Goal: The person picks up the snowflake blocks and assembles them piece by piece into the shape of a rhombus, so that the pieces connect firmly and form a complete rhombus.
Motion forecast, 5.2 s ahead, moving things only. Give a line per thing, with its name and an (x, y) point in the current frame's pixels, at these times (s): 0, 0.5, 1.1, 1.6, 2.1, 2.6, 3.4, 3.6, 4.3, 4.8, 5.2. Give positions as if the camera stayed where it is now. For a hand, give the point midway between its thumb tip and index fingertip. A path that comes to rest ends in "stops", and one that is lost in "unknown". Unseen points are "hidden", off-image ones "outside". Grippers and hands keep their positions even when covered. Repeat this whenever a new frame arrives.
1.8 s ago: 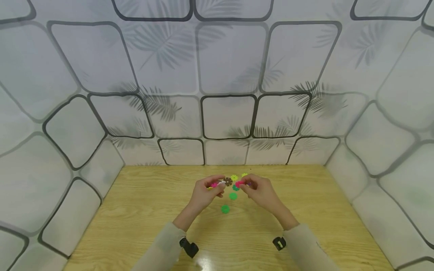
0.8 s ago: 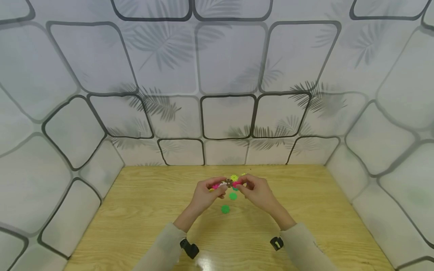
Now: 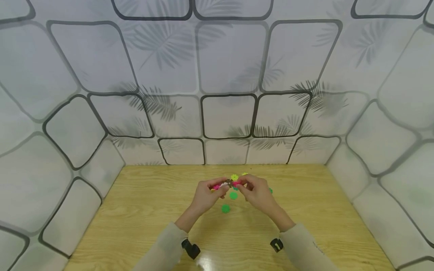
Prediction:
right hand: (235, 186) (235, 186) (234, 187) (232, 187) (237, 187) (253, 186) (260, 193) stops

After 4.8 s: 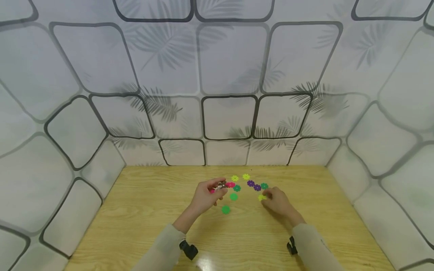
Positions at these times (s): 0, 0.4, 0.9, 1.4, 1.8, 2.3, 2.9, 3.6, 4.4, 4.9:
yellow snowflake block: (262, 197) (262, 196) (256, 192) (249, 187) (248, 183) (246, 184) (242, 185) stops
right hand: (262, 198) (263, 197) (257, 190) (250, 184) (248, 183) (244, 184) (241, 185) stops

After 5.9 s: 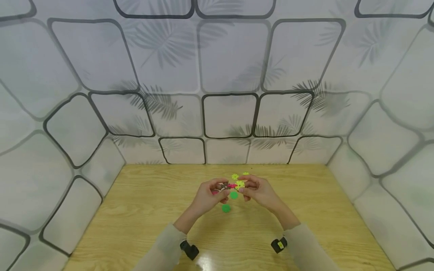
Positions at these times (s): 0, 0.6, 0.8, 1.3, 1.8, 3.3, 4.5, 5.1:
pink snowflake block: (233, 186) (231, 188) (230, 188) (227, 189) (225, 189) stops
yellow snowflake block: (240, 184) (237, 184) (236, 184) (233, 186) (232, 185) stops
dark green snowflake block: hidden hidden hidden hidden hidden (269, 190) (267, 192) (257, 186)
right hand: (238, 184) (237, 183) (237, 183) (236, 184) (245, 181) (270, 190) (267, 192) (258, 185)

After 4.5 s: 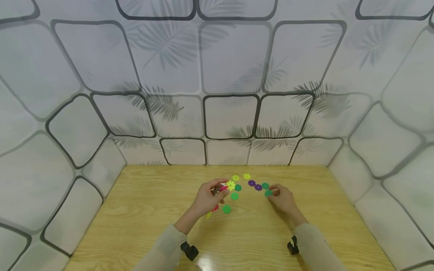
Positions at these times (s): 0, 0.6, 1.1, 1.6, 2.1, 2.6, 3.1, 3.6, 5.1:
dark green snowflake block: (268, 193) (258, 187) (251, 184) (245, 184) (242, 184) stops
right hand: (268, 193) (259, 187) (253, 185) (247, 184) (243, 185) (241, 185) stops

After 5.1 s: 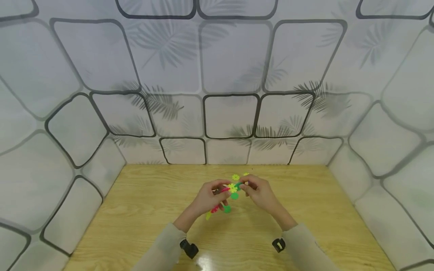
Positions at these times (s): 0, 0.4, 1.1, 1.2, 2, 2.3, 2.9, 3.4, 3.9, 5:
chain of connected snowflake blocks: (220, 194) (219, 195) (216, 195) (215, 194) (211, 192) stops
pink snowflake block: (225, 190) (222, 193) (219, 193) (217, 192) (213, 190) stops
yellow snowflake block: (233, 188) (229, 190) (225, 190) (224, 189) (219, 187) stops
dark green snowflake block: (239, 184) (235, 187) (232, 187) (231, 186) (226, 183) stops
light green snowflake block: (235, 196) (235, 196) (235, 196) (235, 196) (235, 196) (235, 196) (235, 196) (234, 195) (236, 196) (236, 185)
right hand: (238, 186) (236, 187) (236, 189) (236, 189) (236, 195) (235, 196) (233, 195) (233, 195) (234, 197) (237, 182)

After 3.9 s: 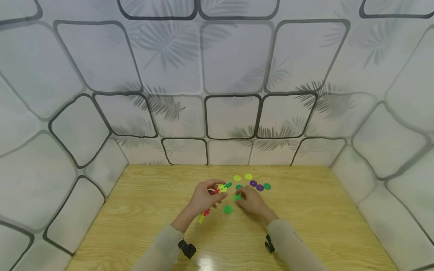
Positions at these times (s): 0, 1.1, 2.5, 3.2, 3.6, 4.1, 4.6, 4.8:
light green snowflake block: (237, 197) (238, 186) (236, 184) stops
right hand: (235, 198) (238, 183) (235, 179) stops

